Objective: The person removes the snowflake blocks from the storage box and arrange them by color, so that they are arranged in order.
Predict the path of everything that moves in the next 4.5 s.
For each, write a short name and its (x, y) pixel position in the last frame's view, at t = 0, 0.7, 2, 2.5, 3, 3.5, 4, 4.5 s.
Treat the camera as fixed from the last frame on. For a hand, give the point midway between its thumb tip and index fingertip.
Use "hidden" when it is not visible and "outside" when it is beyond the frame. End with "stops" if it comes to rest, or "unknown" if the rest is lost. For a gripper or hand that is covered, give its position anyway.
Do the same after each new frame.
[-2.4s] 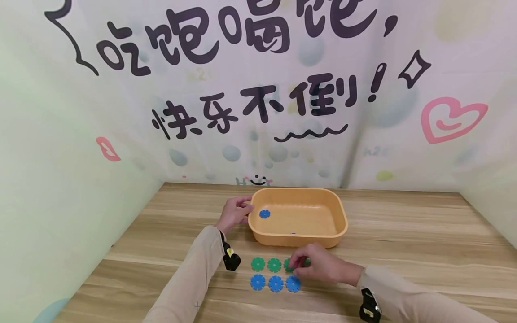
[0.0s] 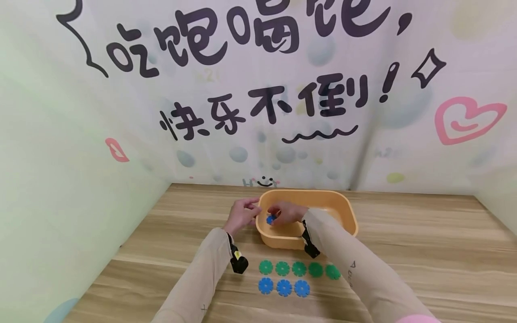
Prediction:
blue snowflake block: (271, 219) (271, 228) (279, 227) (290, 224) (305, 243) (316, 274) (320, 283) (319, 285)
right hand: (269, 218) (270, 228) (278, 224) (287, 220) (301, 239) (312, 269) (314, 279) (315, 278)

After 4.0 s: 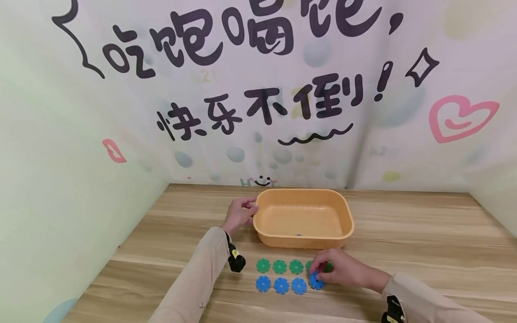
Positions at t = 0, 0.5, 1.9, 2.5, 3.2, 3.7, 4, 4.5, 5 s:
blue snowflake block: (299, 234) (299, 234) (299, 234) (299, 234) (299, 234) (299, 234) (294, 235) (284, 235) (280, 233)
right hand: (311, 277) (312, 276) (316, 217) (311, 225) (311, 235) (304, 237) (297, 235) (282, 234) (280, 233)

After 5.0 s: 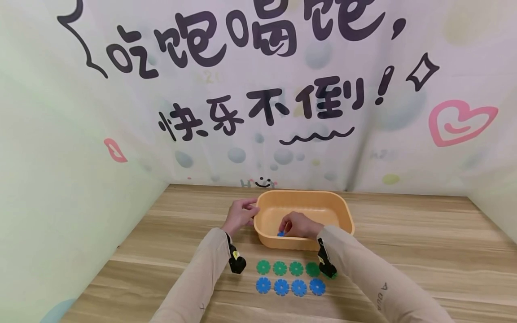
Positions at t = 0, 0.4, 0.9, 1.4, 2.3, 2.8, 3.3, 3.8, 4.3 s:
blue snowflake block: (281, 234) (283, 229) (283, 229) (288, 228) (309, 231) (323, 271) (334, 282) (336, 287) (336, 290)
right hand: (280, 234) (282, 228) (281, 229) (287, 227) (304, 227) (320, 265) (331, 277) (333, 282) (332, 283)

